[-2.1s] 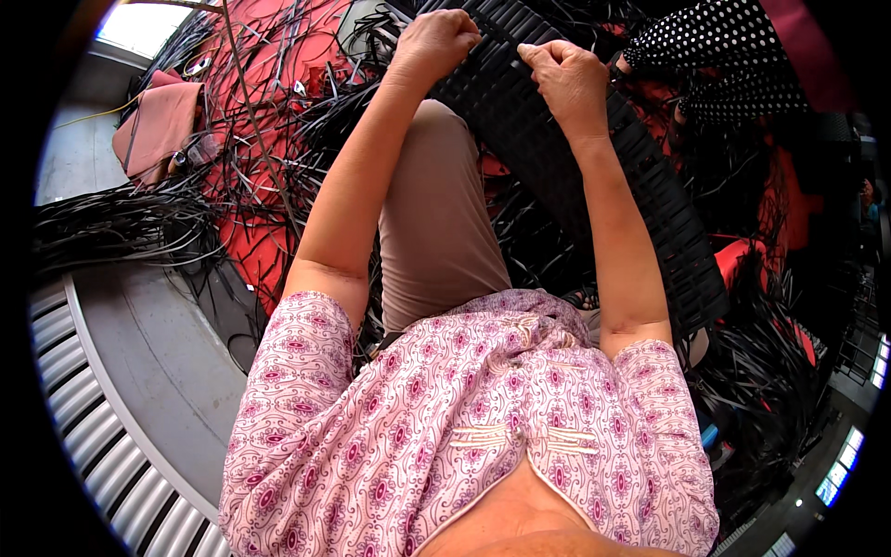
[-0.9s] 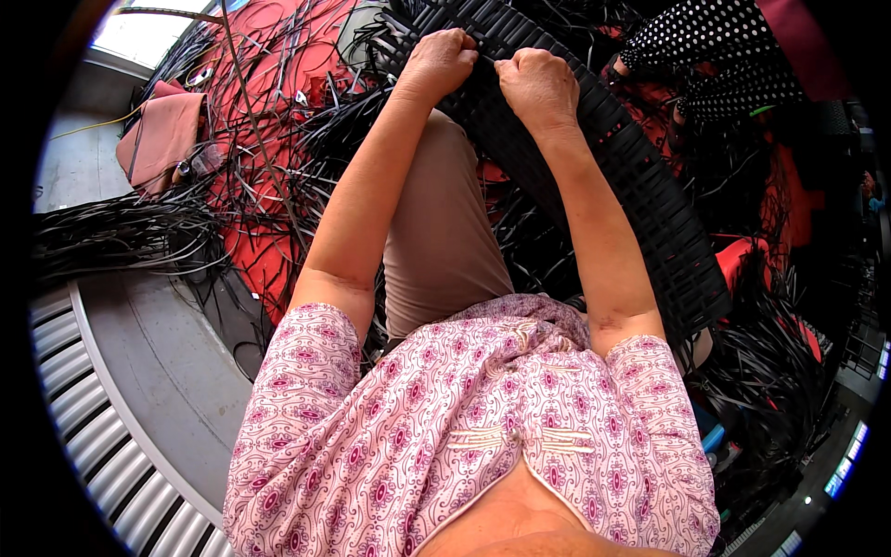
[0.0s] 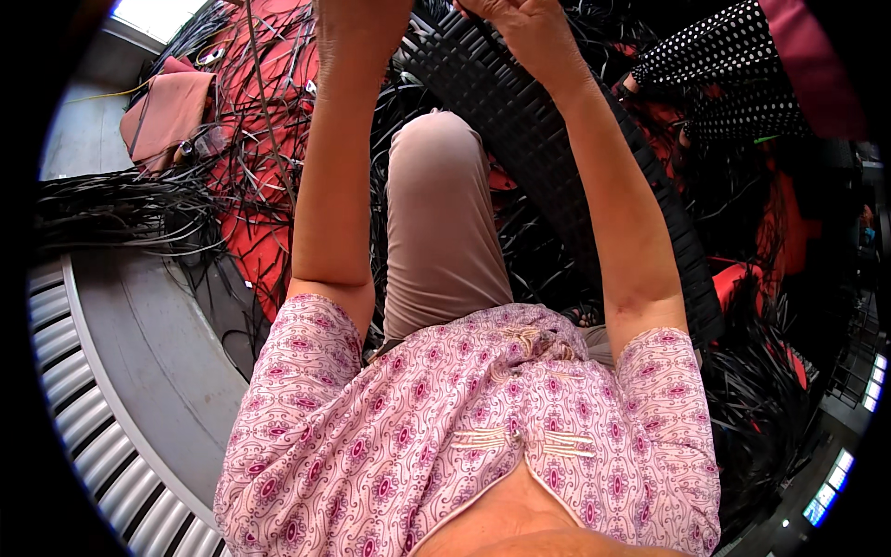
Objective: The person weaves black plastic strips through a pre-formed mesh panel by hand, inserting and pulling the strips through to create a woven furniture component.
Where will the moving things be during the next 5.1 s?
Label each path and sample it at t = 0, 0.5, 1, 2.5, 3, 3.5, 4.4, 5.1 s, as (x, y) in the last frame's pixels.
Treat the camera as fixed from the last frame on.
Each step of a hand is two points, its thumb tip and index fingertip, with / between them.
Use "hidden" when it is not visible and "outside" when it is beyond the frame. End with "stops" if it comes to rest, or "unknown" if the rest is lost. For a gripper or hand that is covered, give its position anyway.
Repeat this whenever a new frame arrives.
black woven mesh panel: (578, 150) (578, 150) (578, 150) (578, 150) (578, 150) (578, 150) (570, 136) (596, 139)
black plastic weaving strip: (439, 4) (498, 41) (486, 40) (463, 22) (464, 23) (458, 26) outside hidden
left hand: outside (477, 37)/(465, 28) (469, 32)/(467, 28) (440, 20)/(436, 11) (446, 21)/(443, 12) (439, 19)/(443, 15) outside (467, 14)/(472, 7)
right hand: outside (517, 48)/(529, 61) (507, 48)/(517, 54) (480, 24)/(496, 41) (483, 24)/(498, 39) (478, 25)/(493, 39) (555, 43)/(582, 36) (640, 79)/(650, 109)

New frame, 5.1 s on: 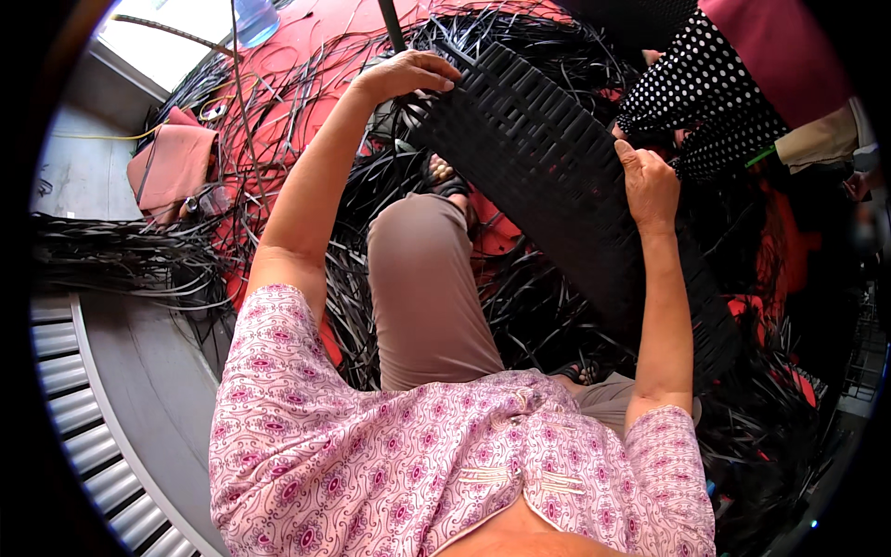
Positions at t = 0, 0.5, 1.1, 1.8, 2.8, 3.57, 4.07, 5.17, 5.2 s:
black woven mesh panel: (585, 202) (642, 193) (738, 272) (728, 281) (650, 221) (608, 253) (612, 268) (626, 287) (627, 285)
left hand: (452, 88)/(457, 79) (574, 101)/(550, 106) (623, 154)/(609, 159) (550, 186)/(536, 185) outside (583, 214)/(593, 174) (520, 163)/(524, 123) (635, 334)/(661, 302) (634, 335)/(659, 304)
right hand: (622, 142)/(634, 170) (723, 175)/(718, 178) (799, 271)/(783, 275) (799, 282)/(781, 289) (689, 164)/(685, 167) (619, 262)/(642, 246) (606, 303)/(630, 282) (658, 349)/(692, 337) (655, 351)/(688, 340)

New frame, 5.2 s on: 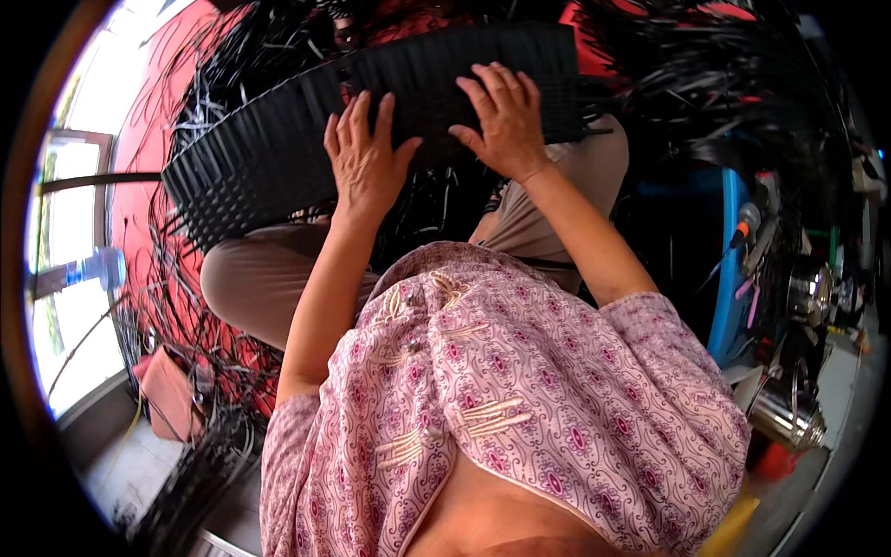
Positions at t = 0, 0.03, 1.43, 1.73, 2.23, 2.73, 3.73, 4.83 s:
black woven mesh panel: (376, 118) (375, 116) (384, 131) (375, 128) (348, 126) (312, 137) (346, 128) (360, 116)
left hand: (412, 139)/(385, 97) (412, 141)/(387, 99) (433, 162)/(423, 90) (461, 166)/(431, 77) (472, 157)/(441, 84) (328, 169)/(286, 136) (190, 192)/(180, 186) (192, 116)/(176, 102)
right hand: (453, 122)/(463, 77) (455, 127)/(466, 83) (491, 145)/(470, 94) (520, 142)/(510, 75) (532, 133)/(524, 75) (345, 190)/(297, 146) (449, 160)/(421, 87) (408, 158)/(386, 107)

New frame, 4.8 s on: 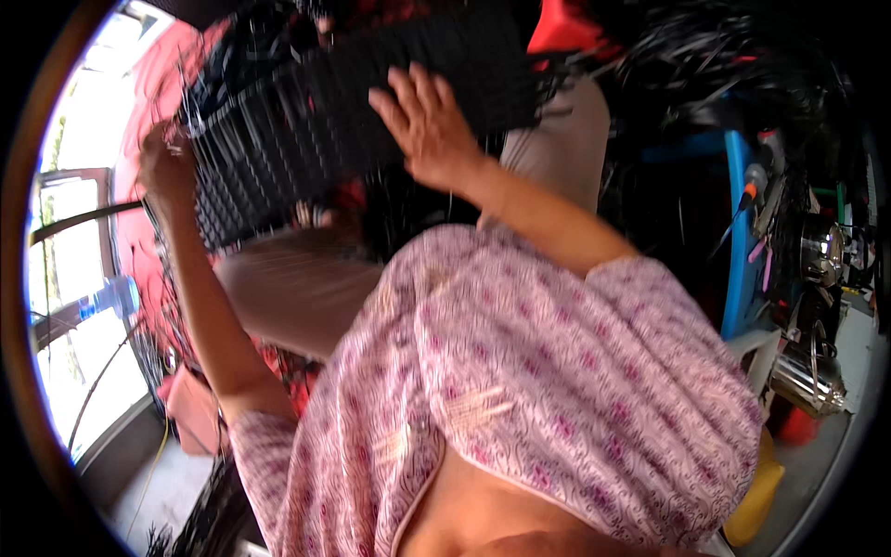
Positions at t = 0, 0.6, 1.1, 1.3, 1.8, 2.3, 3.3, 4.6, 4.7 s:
black woven mesh panel: (355, 111) (348, 115) (348, 112) (358, 110) (360, 101) (347, 115) (337, 109) (332, 82) (332, 84)
long black plastic strip: hidden hidden hidden hidden hidden hidden hidden (720, 94) (766, 87)
left hand: (188, 134)/(170, 122) (448, 50)/(440, 19) (443, 48)/(437, 18) (466, 58)/(461, 21) (511, 140)/(503, 58) (507, 160)/(491, 72) (503, 132)/(487, 42) (501, 80)/(484, 1) (505, 77)/outside
right hand: (408, 148)/(380, 100) (549, 53)/(550, 51) (543, 53)/(538, 53) (542, 65)/(539, 65) (620, 184)/(618, 181) (646, 227)/(647, 223) (528, 189)/(532, 192) (763, 64)/(758, 63) unknown

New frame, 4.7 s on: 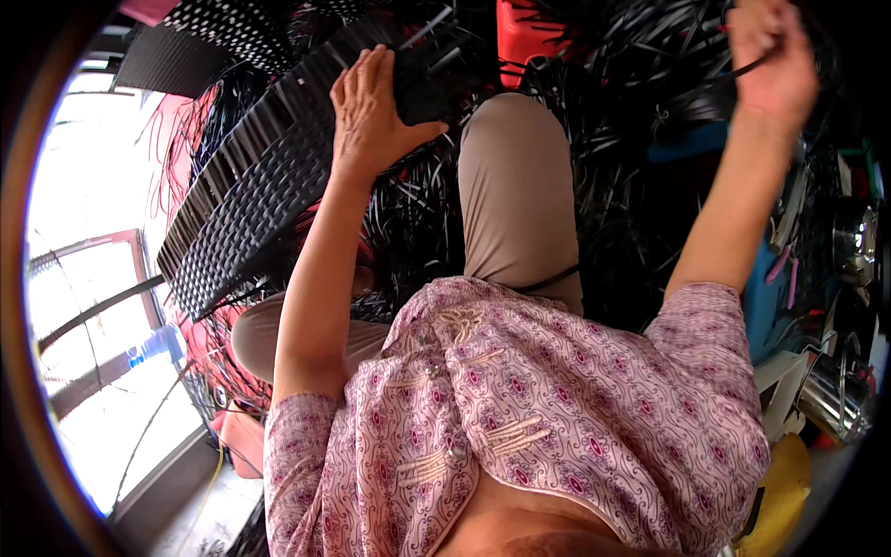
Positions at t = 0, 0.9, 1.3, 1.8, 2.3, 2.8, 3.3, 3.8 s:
long black plastic strip: (731, 75) (344, 16) (181, 94) (372, 261) (378, 222) (400, 118) (506, 112) (436, 185)
left hand: (440, 122)/(389, 49) outside (154, 196)/(179, 185) (170, 461)/(166, 444) (288, 265)/(284, 240) (269, 216)/(275, 209) (363, 180)/(367, 172) (404, 204)/(407, 210)

